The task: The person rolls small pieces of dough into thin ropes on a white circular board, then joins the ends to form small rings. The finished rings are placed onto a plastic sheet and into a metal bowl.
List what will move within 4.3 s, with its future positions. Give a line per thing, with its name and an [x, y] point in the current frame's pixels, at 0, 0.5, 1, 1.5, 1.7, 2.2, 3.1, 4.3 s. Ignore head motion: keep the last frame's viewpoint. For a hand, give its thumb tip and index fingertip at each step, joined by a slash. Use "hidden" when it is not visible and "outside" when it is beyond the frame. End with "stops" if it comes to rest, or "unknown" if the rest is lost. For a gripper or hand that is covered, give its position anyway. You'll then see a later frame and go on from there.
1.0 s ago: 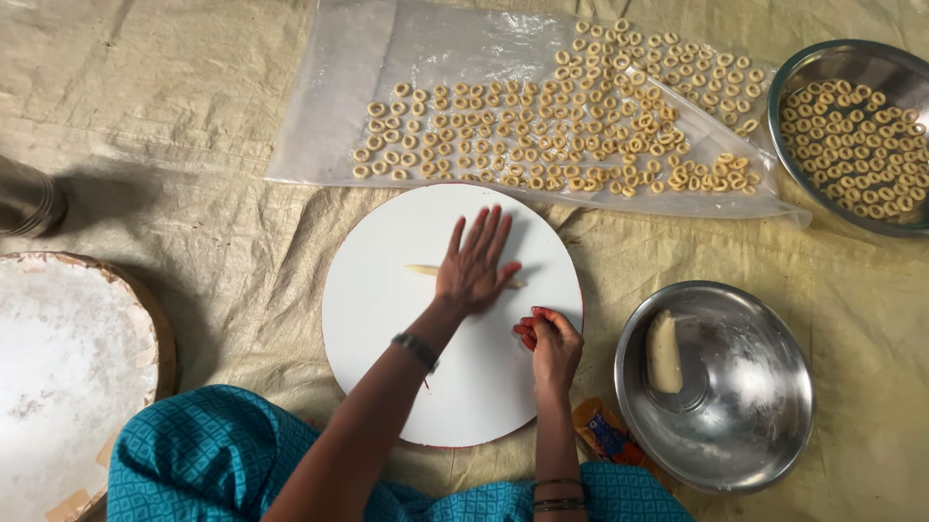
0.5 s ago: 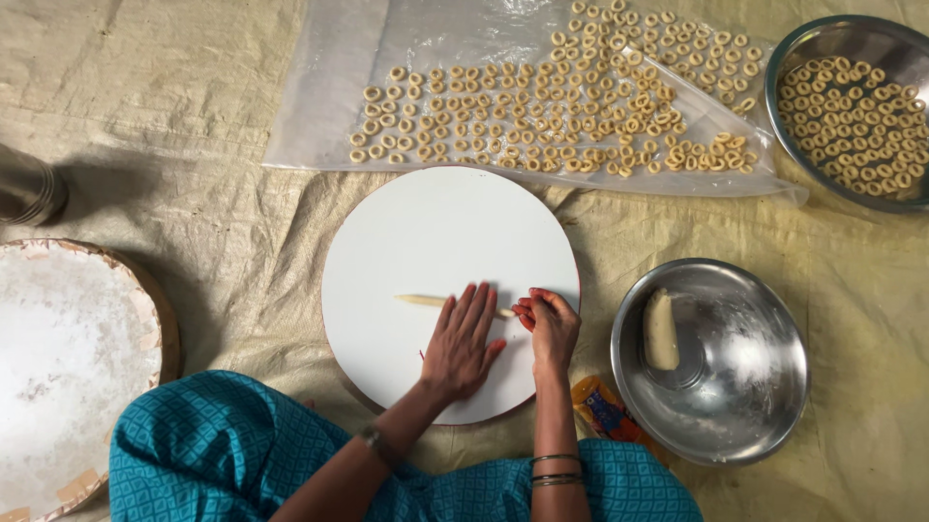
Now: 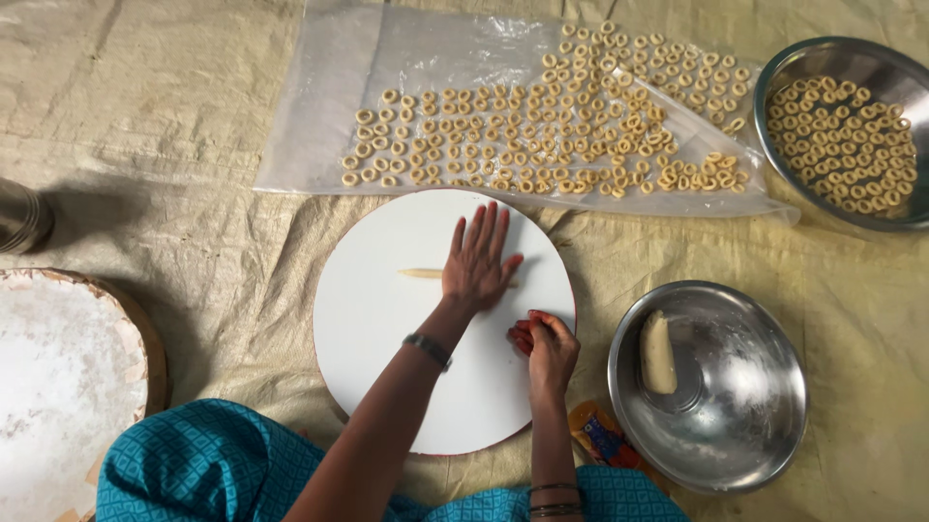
thin dough rope: [459, 277] [450, 330] [455, 277] [451, 282] [451, 282] [466, 287] [468, 267] [467, 273]
left hand: [522, 255]/[504, 208] [512, 377]/[505, 323] [517, 240]/[495, 197] [348, 243]/[327, 229] [420, 243]/[392, 219] [494, 283]/[473, 236] [491, 234]/[461, 188] [488, 251]/[462, 203]
right hand: [533, 322]/[526, 314] [552, 322]/[547, 316] [544, 326]/[539, 319] [629, 334]/[584, 300] [562, 315]/[549, 306] [552, 313]/[546, 309] [559, 317]/[555, 313] [560, 316]/[557, 312]

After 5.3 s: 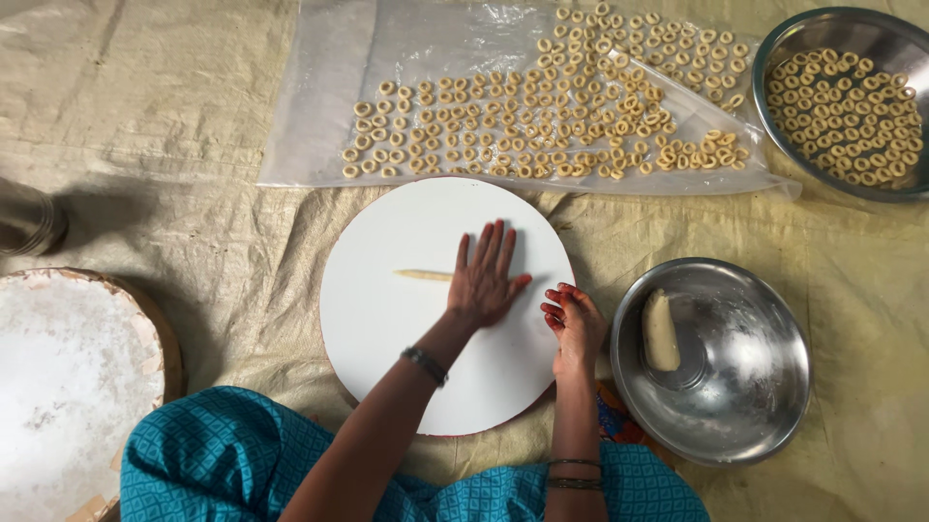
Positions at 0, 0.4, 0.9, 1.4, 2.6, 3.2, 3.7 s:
thin dough rope: [460, 278] [452, 317] [496, 353] outside outside [320, 436] [371, 345]
short dough rope piece: hidden hidden hidden hidden hidden [606, 426] [730, 354]
left hand: [529, 276]/[510, 229] [480, 320]/[486, 313] [475, 307]/[484, 291] outside/[497, 501] outside [331, 352]/[386, 373] [366, 293]/[415, 303]
right hand: [563, 296]/[562, 290] [562, 298]/[558, 292] [508, 362]/[505, 337] outside outside [635, 390]/[607, 386] [792, 347]/[773, 343]

